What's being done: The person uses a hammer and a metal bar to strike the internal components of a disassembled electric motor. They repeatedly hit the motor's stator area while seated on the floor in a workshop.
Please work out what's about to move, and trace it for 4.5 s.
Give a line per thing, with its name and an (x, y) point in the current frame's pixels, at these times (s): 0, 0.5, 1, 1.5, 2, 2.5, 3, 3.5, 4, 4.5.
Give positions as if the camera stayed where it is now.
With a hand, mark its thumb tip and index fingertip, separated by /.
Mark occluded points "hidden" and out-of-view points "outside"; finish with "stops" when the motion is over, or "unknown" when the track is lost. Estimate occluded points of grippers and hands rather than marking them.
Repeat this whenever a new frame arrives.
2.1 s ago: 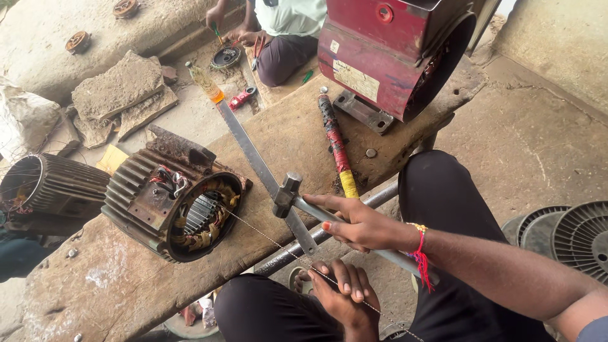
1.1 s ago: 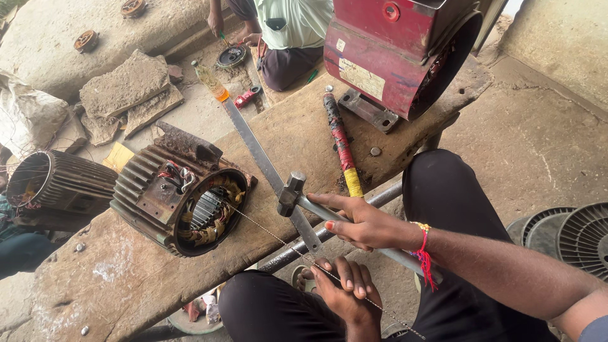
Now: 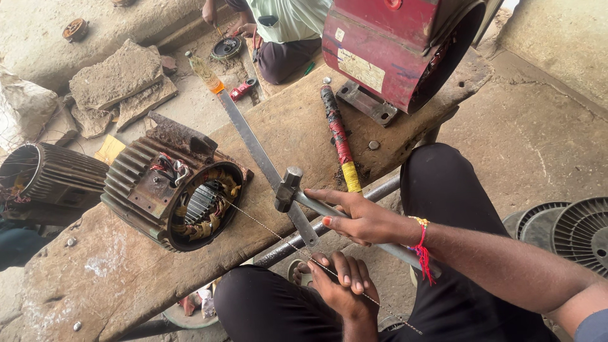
small steel hammer with grey handle: (328, 212) (327, 207) (322, 207) (322, 205) (299, 199) (275, 196) (280, 191) (272, 194) (264, 206) (286, 196)
long dark hacksaw blade: (316, 262) (316, 256) (300, 245) (300, 247) (289, 251) (290, 245) (297, 247) (296, 249) (292, 249) (285, 243)
left hand: (309, 265)/(327, 260) (310, 262)/(330, 257) (307, 257)/(326, 255) (308, 259)/(327, 254) (285, 254)/(301, 250) (294, 254)/(310, 250) (300, 254)/(317, 250) (298, 254)/(312, 249) (283, 251)/(297, 246) (286, 248)/(304, 245)
right hand: (326, 223)/(306, 190) (325, 219)/(307, 186) (321, 216)/(306, 185) (321, 216)/(306, 183) (307, 211)/(282, 177) (286, 211)/(260, 179) (289, 205)/(262, 173) (281, 213)/(248, 187) (275, 216)/(244, 196) (293, 210)/(269, 181)

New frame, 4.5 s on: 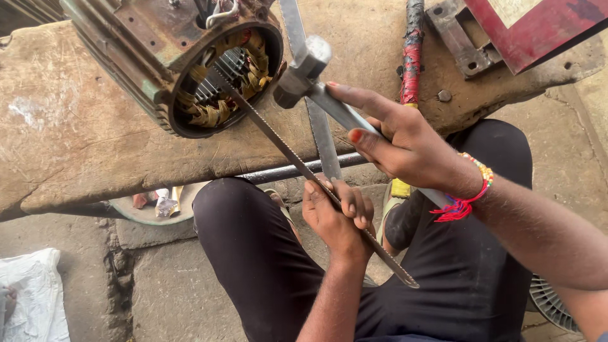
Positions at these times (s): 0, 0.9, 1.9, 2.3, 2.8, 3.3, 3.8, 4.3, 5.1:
small steel hammer with grey handle: (349, 117) (327, 112) (309, 116) (313, 118) (353, 113) (328, 120) (363, 137) (377, 135) (319, 146)
long dark hacksaw blade: (309, 176) (306, 174) (312, 175) (314, 179) (313, 182) (313, 181) (326, 189) (322, 192) (329, 204)
left hand: (308, 181)/(332, 185) (298, 180)/(322, 181) (306, 181)/(327, 182) (302, 179)/(322, 177) (324, 198)/(343, 199) (318, 194)/(340, 197) (325, 202)/(347, 202) (332, 206)/(347, 203) (328, 214)/(347, 212)
right hand: (352, 138)/(333, 88) (337, 129)/(300, 76) (321, 131)/(284, 86) (320, 132)/(286, 81) (366, 137)/(330, 81) (336, 137)/(298, 87) (363, 153)/(347, 101) (378, 149)/(364, 102) (324, 162)/(290, 127)

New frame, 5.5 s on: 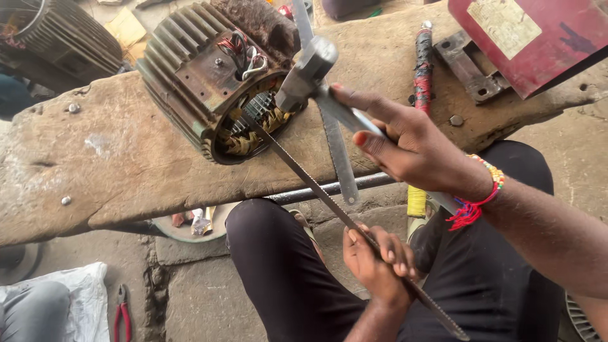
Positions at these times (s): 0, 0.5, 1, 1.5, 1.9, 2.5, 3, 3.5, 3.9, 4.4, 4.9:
small steel hammer with grey handle: (353, 121) (332, 159) (341, 138) (336, 134) (327, 148) (321, 130) (371, 152) (326, 156) (345, 163) (366, 154) (357, 144)
long dark hacksaw blade: (347, 220) (346, 224) (332, 213) (331, 207) (323, 197) (311, 198) (327, 214) (316, 204) (314, 210) (320, 211) (327, 215)
left hand: (350, 230)/(367, 227) (346, 231)/(364, 231) (332, 221)/(350, 220) (327, 212)/(342, 212) (320, 203)/(334, 204) (306, 204)/(323, 199) (334, 231)/(351, 227) (314, 209)/(330, 210) (313, 217)/(328, 215) (332, 227)/(342, 216) (333, 229)/(347, 226)
right hand: (359, 141)/(339, 94) (334, 173)/(304, 135) (343, 154)/(318, 114) (340, 155)/(308, 115) (338, 158)/(307, 115) (332, 153)/(304, 109) (371, 172)/(352, 124) (336, 169)/(302, 132) (345, 175)/(324, 136) (367, 171)/(351, 132) (354, 164)/(335, 124)

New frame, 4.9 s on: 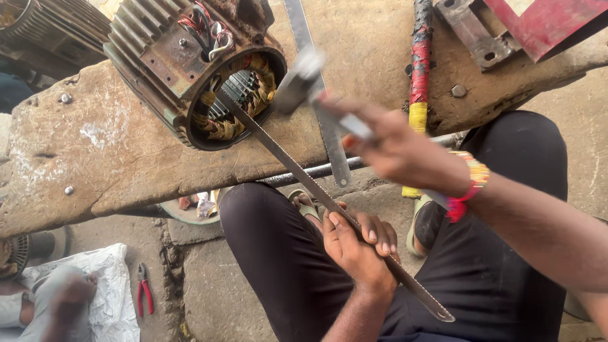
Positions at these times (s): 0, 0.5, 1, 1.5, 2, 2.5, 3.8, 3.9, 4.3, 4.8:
small steel hammer with grey handle: (351, 124) (329, 142) (325, 127) (331, 125) (343, 104) (346, 103) (340, 116) (345, 113) (319, 146) (321, 147)
long dark hacksaw blade: (326, 200) (325, 205) (318, 206) (314, 201) (306, 191) (302, 187) (308, 199) (309, 200) (308, 196) (308, 203)
left hand: (333, 215)/(347, 211) (330, 215)/(347, 209) (319, 215)/(334, 209) (316, 209)/(331, 205) (300, 194)/(315, 190) (301, 195)/(317, 189) (308, 208)/(327, 202) (315, 214)/(333, 208) (301, 202)/(318, 196) (304, 205)/(320, 197)
right hand: (350, 147)/(325, 104) (337, 151)/(298, 111) (332, 145)/(301, 102) (332, 150)/(298, 105) (341, 129)/(325, 73) (342, 126)/(328, 71) (336, 134)/(315, 83) (340, 131)/(321, 79) (328, 154)/(296, 112) (324, 161)/(294, 120)

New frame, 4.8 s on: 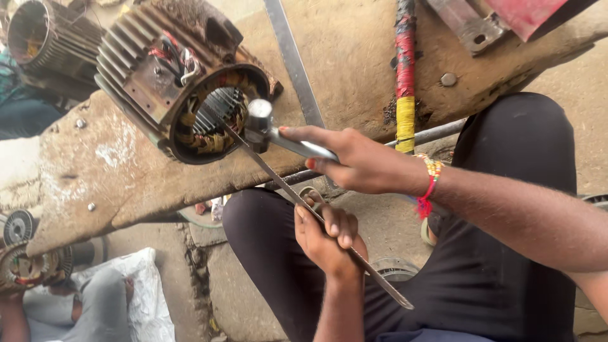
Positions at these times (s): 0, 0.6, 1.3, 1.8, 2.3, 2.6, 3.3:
small steel hammer with grey handle: (309, 149) (323, 128) (323, 126) (327, 118) (309, 139) (320, 117) (307, 143)
left hand: (300, 206)/(315, 198) (314, 216)/(330, 213) (314, 219)/(329, 215) (313, 219)/(330, 215) (315, 223)/(334, 225) stops
right hand: (313, 163)/(278, 125) (332, 146)/(300, 103) (326, 143)/(302, 100) (332, 135)/(309, 92) (318, 156)/(282, 118) (326, 134)/(302, 89) (314, 162)/(276, 128)

